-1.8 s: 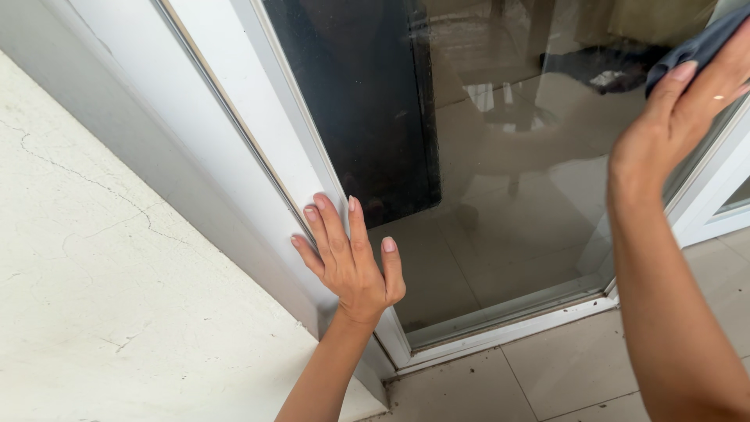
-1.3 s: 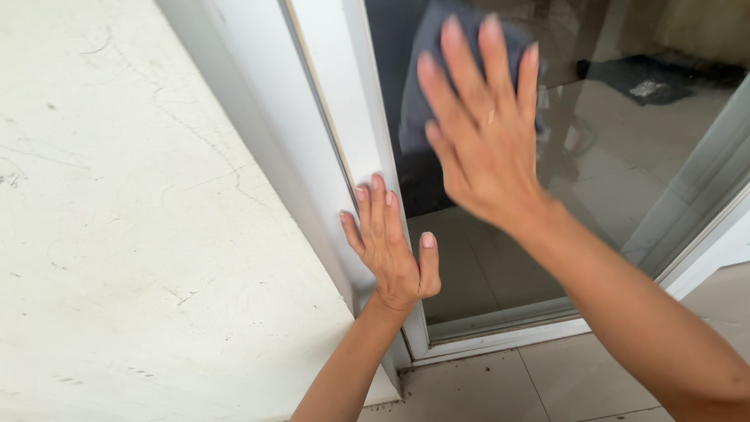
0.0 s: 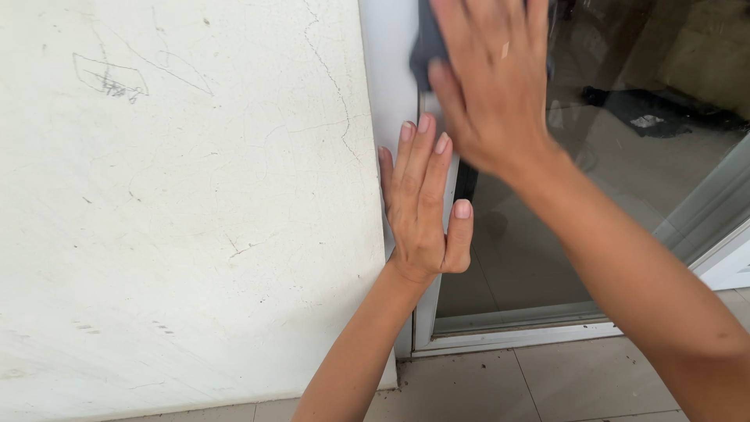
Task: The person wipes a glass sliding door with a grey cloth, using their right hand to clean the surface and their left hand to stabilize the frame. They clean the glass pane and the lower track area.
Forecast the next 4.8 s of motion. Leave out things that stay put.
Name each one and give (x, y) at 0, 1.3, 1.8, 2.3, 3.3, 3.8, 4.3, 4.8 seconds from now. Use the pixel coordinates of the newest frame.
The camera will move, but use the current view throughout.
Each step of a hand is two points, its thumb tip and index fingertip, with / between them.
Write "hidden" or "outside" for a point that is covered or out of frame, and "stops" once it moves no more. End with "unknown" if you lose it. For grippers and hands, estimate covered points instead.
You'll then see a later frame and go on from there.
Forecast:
grey cloth: (436, 41) outside (467, 215) (718, 219) outside outside outside outside
left hand: (457, 198)/(439, 142) (481, 191)/(452, 133) (486, 196)/(464, 144) (484, 248)/(484, 206) (512, 231)/(510, 189) (551, 222)/(551, 170) (538, 225)/(543, 181) (536, 228)/(554, 189)
right hand: (445, 71)/(447, 11) (719, 159)/outside (445, 247)/(442, 215) (687, 229)/(748, 222) (713, 185)/outside outside outside outside

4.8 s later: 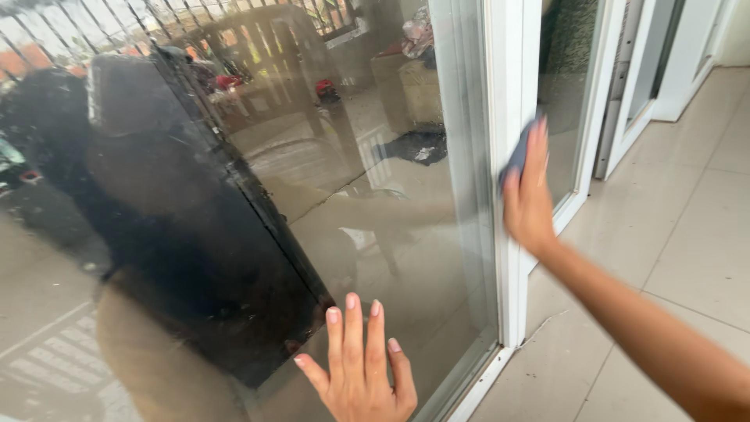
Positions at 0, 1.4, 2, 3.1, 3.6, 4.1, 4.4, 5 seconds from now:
grey cloth: (519, 155) (357, 249) (374, 284) (403, 276) (403, 291) (441, 307) (470, 281) (462, 307)
left hand: (385, 342)/(370, 308) (369, 369)/(328, 310) (354, 368)/(320, 315) (361, 366)/(340, 323) (348, 384)/(355, 348) (345, 408)/(357, 370) (346, 412)/(360, 369) (349, 410)/(365, 371)
right hand: (512, 172)/(538, 128) (343, 304)/(320, 274) (353, 327)/(351, 291) (397, 317)/(394, 283) (397, 336)/(401, 297) (438, 330)/(451, 292) (462, 293)/(483, 269) (459, 318)/(478, 292)

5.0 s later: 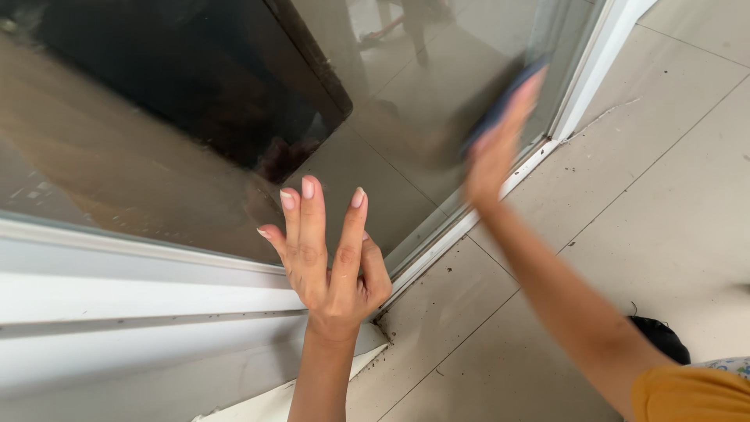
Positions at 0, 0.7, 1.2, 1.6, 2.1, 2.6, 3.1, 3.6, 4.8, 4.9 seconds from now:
grey cloth: (502, 108) (384, 233) (537, 71) (388, 198) (461, 122) (523, 88) (379, 221) (431, 154) (467, 95) (522, 89)
left hand: (340, 232)/(354, 192) (351, 235)/(360, 195) (359, 235)/(357, 196) (356, 231)/(358, 190) (357, 234)/(358, 190) (350, 238)/(353, 202) (354, 241)/(354, 202) (352, 237)/(350, 195) (353, 228)/(357, 179) (353, 227)/(357, 178)
right hand: (494, 123)/(531, 84) (356, 279)/(360, 243) (529, 86)/(565, 56) (370, 244)/(364, 208) (442, 151)/(475, 116) (513, 101)/(547, 78) (360, 268)/(354, 234) (418, 182)/(451, 145) (456, 137)/(499, 90) (507, 115)/(545, 84)

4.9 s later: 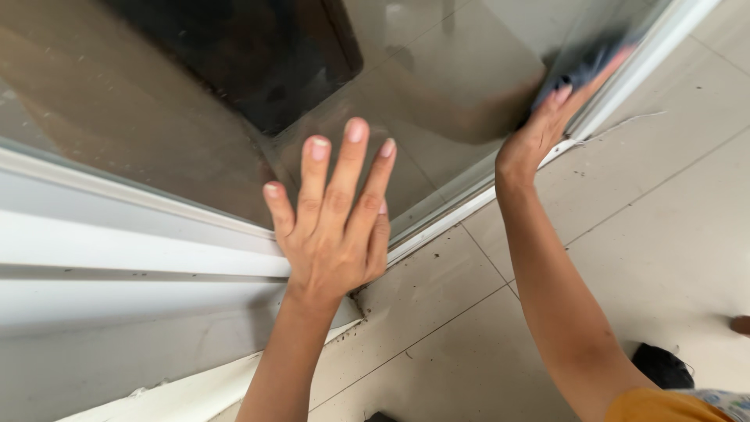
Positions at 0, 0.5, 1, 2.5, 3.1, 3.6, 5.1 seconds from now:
grey cloth: (580, 73) (618, 13) (564, 135) (490, 171) (547, 121) (591, 78) (425, 175)
left hand: (370, 195)/(384, 141) (378, 212)/(377, 169) (383, 211)/(368, 162) (381, 205)/(383, 164) (383, 210)/(374, 169) (394, 214)/(384, 164) (305, 282)/(315, 235)
right hand: (557, 100)/(606, 72) (594, 50)/(648, 6) (569, 130)/(588, 118) (476, 191)/(502, 162) (531, 147)/(553, 119) (535, 126)/(577, 85) (395, 206)/(412, 171)

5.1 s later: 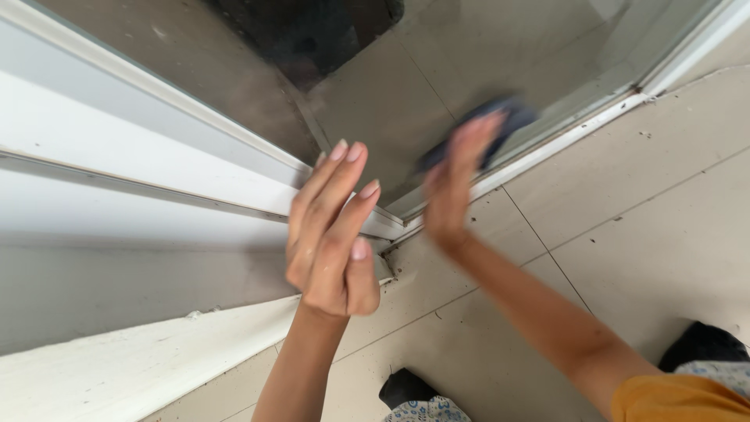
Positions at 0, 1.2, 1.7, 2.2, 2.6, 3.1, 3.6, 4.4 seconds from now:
grey cloth: (478, 134) (19, 85) (398, 218) (398, 205) (382, 239) (368, 269) (349, 236) (360, 231)
left hand: (353, 227)/(367, 179) outside (167, 321)/(5, 231) (248, 228)/(138, 167) (234, 244)/(134, 174) (224, 249)/(135, 176) (220, 259)/(141, 187) (240, 257)/(177, 186)
right hand: (438, 166)/(466, 127) (60, 232)/outside (363, 256)/(339, 250) (380, 246)/(365, 247) (368, 271)/(350, 257) (383, 255)/(363, 239) (338, 236)/(346, 212) (356, 228)/(353, 223)

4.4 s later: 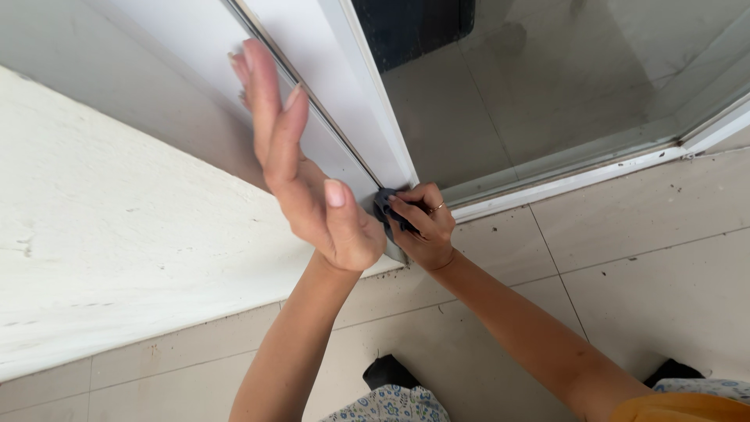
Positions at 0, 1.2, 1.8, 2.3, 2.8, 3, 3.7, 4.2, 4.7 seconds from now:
grey cloth: (395, 209) (453, 229) (455, 216) (552, 184) (454, 205) (497, 195) hidden hidden (508, 202)
left hand: (334, 177)/(301, 93) (420, 169)/(415, 113) (439, 174)/(449, 127) (435, 170)/(451, 129) (453, 168)/(476, 142) (467, 179)/(485, 156) (480, 180)/(493, 167) (474, 178)/(488, 166) (506, 181)/(515, 175)
right hand: (389, 206)/(391, 198) (462, 220)/(470, 214) (431, 225)/(437, 213) (536, 195)/(532, 188) (424, 227)/(425, 215) (493, 212)/(491, 208) (436, 216)/(449, 197) (414, 206)/(413, 194) (505, 207)/(511, 203)

